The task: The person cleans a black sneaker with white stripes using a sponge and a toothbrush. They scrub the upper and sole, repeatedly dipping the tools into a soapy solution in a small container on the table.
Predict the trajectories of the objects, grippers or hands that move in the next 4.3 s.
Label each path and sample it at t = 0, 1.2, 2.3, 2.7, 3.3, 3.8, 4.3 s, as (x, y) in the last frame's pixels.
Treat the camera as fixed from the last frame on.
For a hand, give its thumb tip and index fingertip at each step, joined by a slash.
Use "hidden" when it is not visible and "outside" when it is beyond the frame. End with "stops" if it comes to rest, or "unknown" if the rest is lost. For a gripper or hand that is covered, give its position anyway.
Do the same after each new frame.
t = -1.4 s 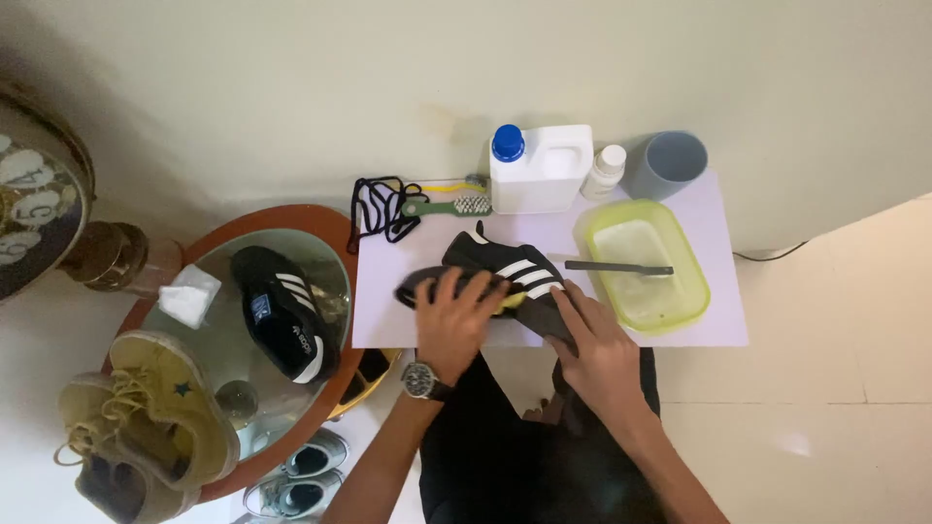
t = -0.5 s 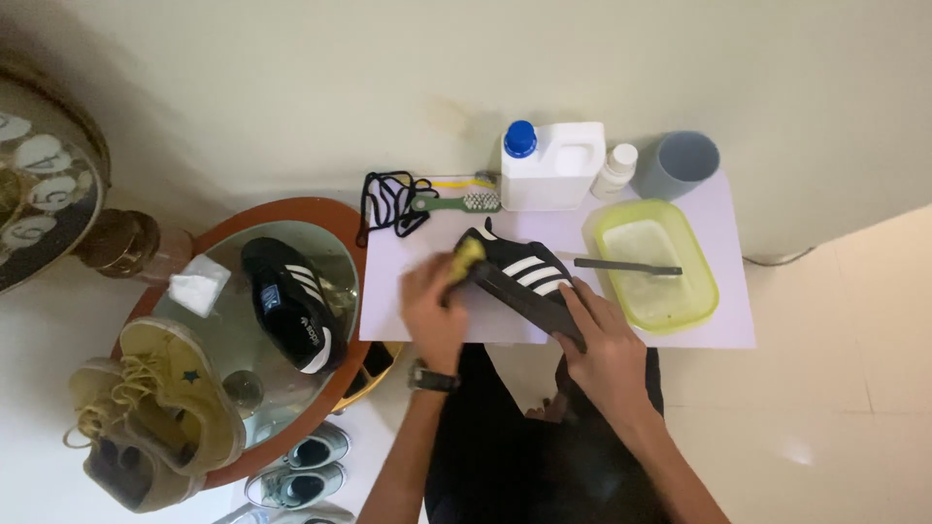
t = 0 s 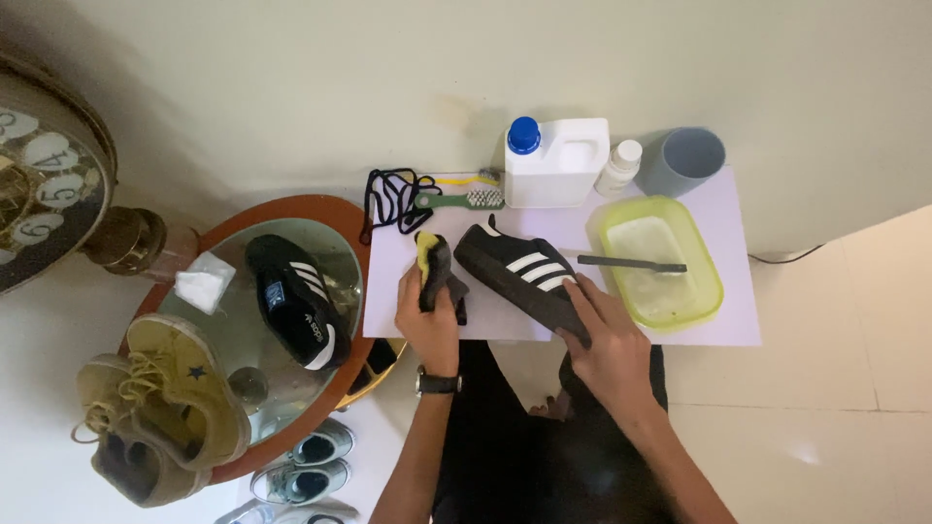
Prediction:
dark grey and yellow sponge cloth: (438, 275) (506, 286) (415, 273) (419, 280) (399, 280) stops
black toothbrush: (632, 263) (632, 263) (632, 263) (632, 263) (632, 263) (638, 246) (617, 246)
left hand: (440, 289)/(428, 259) (486, 287)/(519, 279) (411, 284)/(428, 265) (427, 296)/(426, 234) (613, 255)/(627, 224) (604, 238)/(609, 240) (585, 236)/(593, 239)
right hand: (563, 328)/(566, 282) (560, 328)/(564, 279) (555, 322)/(547, 286) (574, 328)/(582, 261) (686, 297)/(676, 274) (709, 302)/(710, 268) (710, 304)/(700, 265)

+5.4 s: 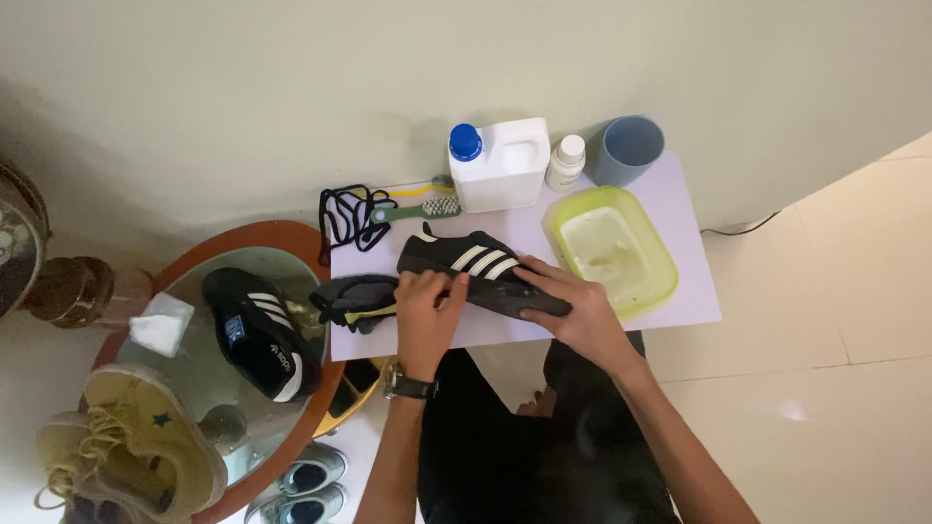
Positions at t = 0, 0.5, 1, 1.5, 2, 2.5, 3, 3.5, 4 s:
black toothbrush: (478, 295) (463, 296) (497, 314) (476, 311) (504, 319) (479, 313) (483, 316) (493, 326) (457, 319)
left hand: (465, 275)/(453, 304) (437, 277)/(427, 303) (479, 295)/(455, 318) (452, 284)/(432, 318) (490, 292)/(466, 322) (447, 288)/(438, 317) (453, 291)/(442, 319) (466, 293)/(453, 327) (416, 289)/(409, 330)
right hand: (519, 315)/(513, 268) (520, 320)/(514, 273) (514, 334)/(507, 283) (509, 335)/(506, 287) (512, 339)/(501, 288) (516, 338)/(497, 291) (519, 338)/(496, 294) (520, 337)/(492, 292) (521, 342)/(499, 273)

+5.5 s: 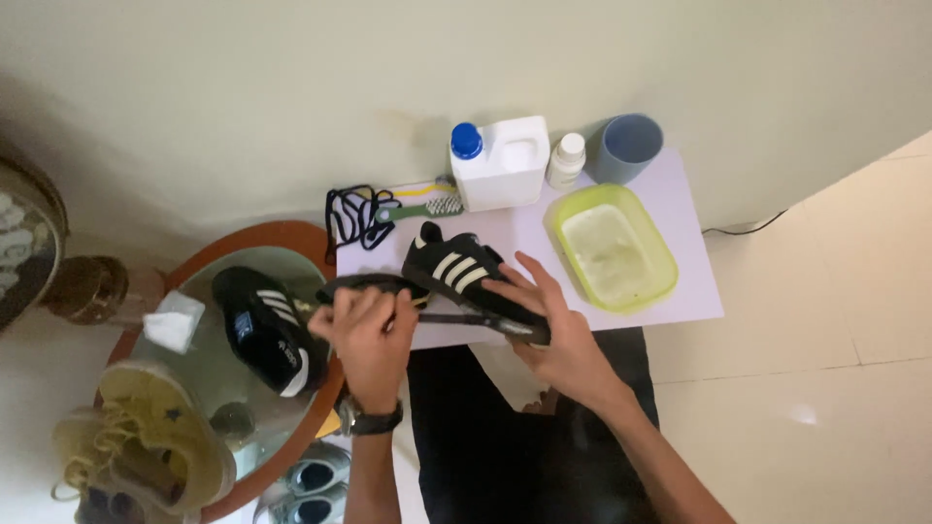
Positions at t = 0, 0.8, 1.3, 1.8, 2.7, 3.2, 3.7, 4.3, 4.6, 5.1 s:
black toothbrush: (444, 319) (477, 323) (440, 309) (478, 320) (469, 316) (482, 324) (480, 327) (451, 320) (436, 320) (476, 322)
left hand: (399, 289)/(394, 332) (446, 290)/(437, 333) (400, 284)/(400, 324) (446, 286)/(443, 327) (434, 293)/(431, 323) (453, 293)/(446, 325) (442, 289)/(433, 338) (410, 293)/(407, 333) (396, 294)/(394, 335) (446, 283)/(433, 331)
right hand: (514, 338)/(517, 252) (513, 335)/(527, 249) (523, 334)/(537, 256) (528, 336)/(545, 262) (526, 331)/(541, 264) (523, 336)/(543, 255) (502, 333)/(535, 257) (513, 333)/(545, 263) stops

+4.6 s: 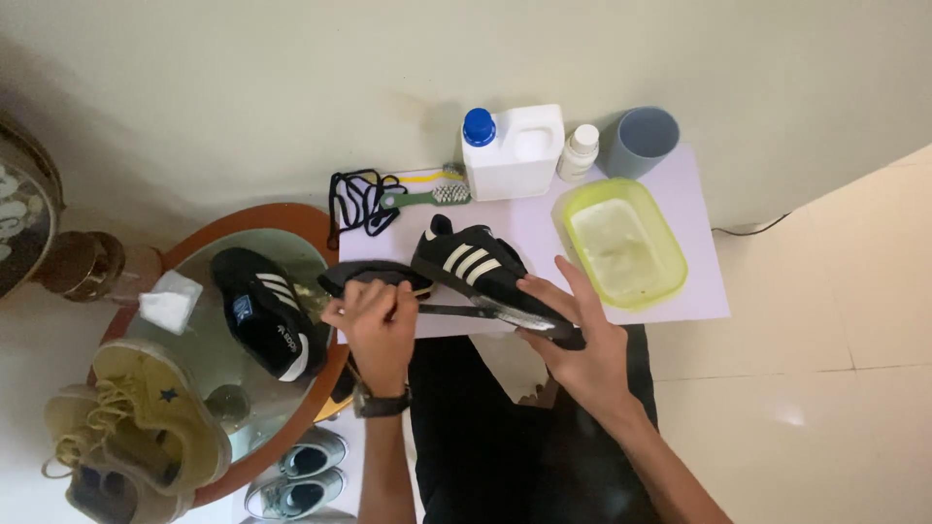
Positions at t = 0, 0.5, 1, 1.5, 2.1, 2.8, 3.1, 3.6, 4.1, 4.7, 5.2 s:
black sneaker with white stripes: (488, 275) (488, 275) (489, 275) (490, 278) (494, 274) (501, 272) (517, 274) stops
dark grey and yellow sponge cloth: (374, 277) (374, 277) (374, 277) (374, 277) (374, 277) (374, 277) (374, 277) (374, 277) (374, 277) (387, 305) (449, 268)
black toothbrush: (444, 310) (488, 313) (465, 311) (492, 318) (453, 305) (428, 293) (483, 241) (598, 237) (606, 224) stops
left hand: (401, 282)/(398, 323) (455, 272)/(440, 321) (426, 282)/(420, 313) (461, 282)/(452, 324) (412, 286)/(417, 313) (391, 285)/(392, 311) (450, 253)/(454, 269) (582, 228)/(582, 229) (454, 243)/(459, 219) (402, 299)/(389, 268) (464, 272)/(432, 236)
right hand: (521, 329)/(566, 253) (516, 329)/(558, 253) (518, 330)/(560, 256) (525, 328)/(571, 250) (526, 324)/(577, 247) (539, 319)/(591, 244) (561, 323)/(615, 254) (643, 297)/(658, 250) (639, 279)/(632, 253) (393, 336)/(394, 275) (523, 338)/(517, 299)

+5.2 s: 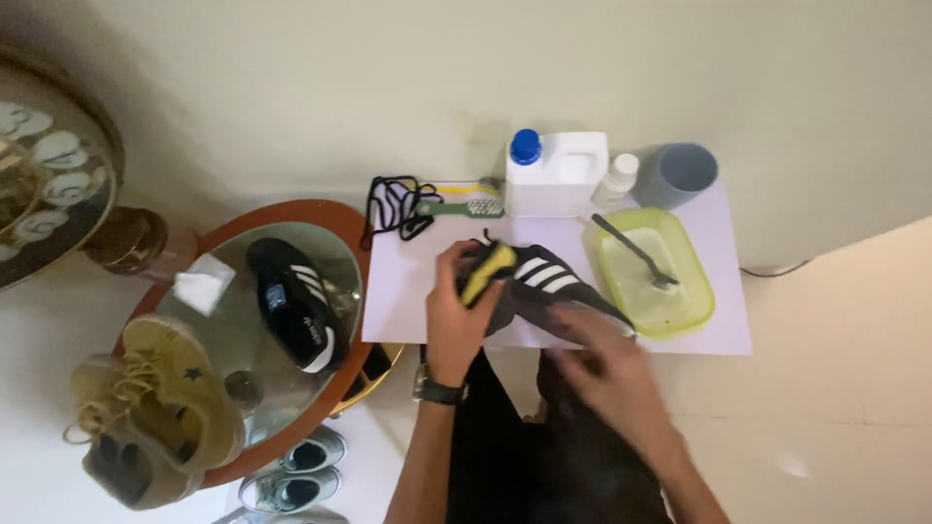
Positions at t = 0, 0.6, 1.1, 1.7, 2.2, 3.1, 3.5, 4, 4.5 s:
black sneaker with white stripes: (548, 288) (535, 283) (520, 271) (508, 271) (511, 269) (514, 279) (509, 290) (538, 298) (535, 285)
dark grey and yellow sponge cloth: (488, 278) (573, 307) (550, 306) (523, 329) (512, 306) (522, 352) (411, 292) (422, 293) (419, 290)
left hand: (501, 283)/(474, 245) (588, 311)/(583, 293) (560, 307)/(559, 287) (528, 334)/(544, 312) (514, 310)/(519, 283) (526, 361)/(534, 342) (411, 295)/(413, 273) (465, 287)/(456, 259) (516, 289)/(518, 247)
right hand: (554, 353)/(552, 314) (609, 348)/(625, 317) (575, 319)/(586, 289) (559, 314)/(568, 284) (567, 317)/(576, 285) (574, 322)/(582, 296) (561, 338)/(581, 300) (536, 346)/(576, 308) (542, 325)/(566, 251)

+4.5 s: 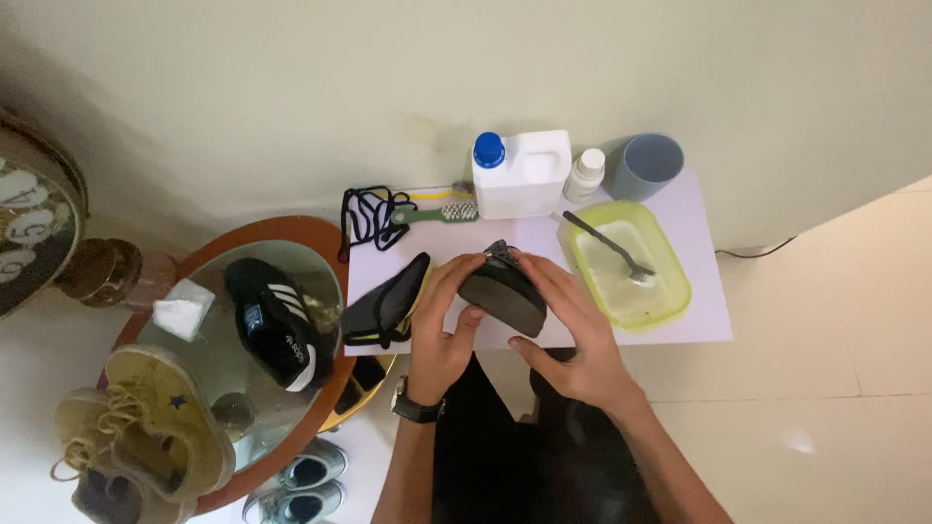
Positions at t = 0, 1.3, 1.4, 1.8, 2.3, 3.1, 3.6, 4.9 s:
black sneaker with white stripes: (502, 291) (612, 323) (606, 327) (593, 317) (587, 314) (560, 301) (455, 306) (462, 313)
black toothbrush: (609, 245) (614, 251) (612, 251) (607, 245) (578, 240) (524, 228) (362, 300) (405, 297)
left hand: (481, 298)/(479, 256) (599, 235)/(605, 223) (594, 235)/(589, 234) (593, 238)/(589, 236) (553, 229)/(558, 231) (485, 229)/(497, 227) (321, 259)/(325, 317) (372, 260)/(362, 300)
right hand: (507, 333)/(521, 258) (660, 369)/(673, 315) (660, 371)/(668, 315) (642, 363)/(653, 311) (641, 358)/(653, 306) (582, 348)/(598, 281) (447, 327)/(422, 277) (441, 329)/(427, 288)

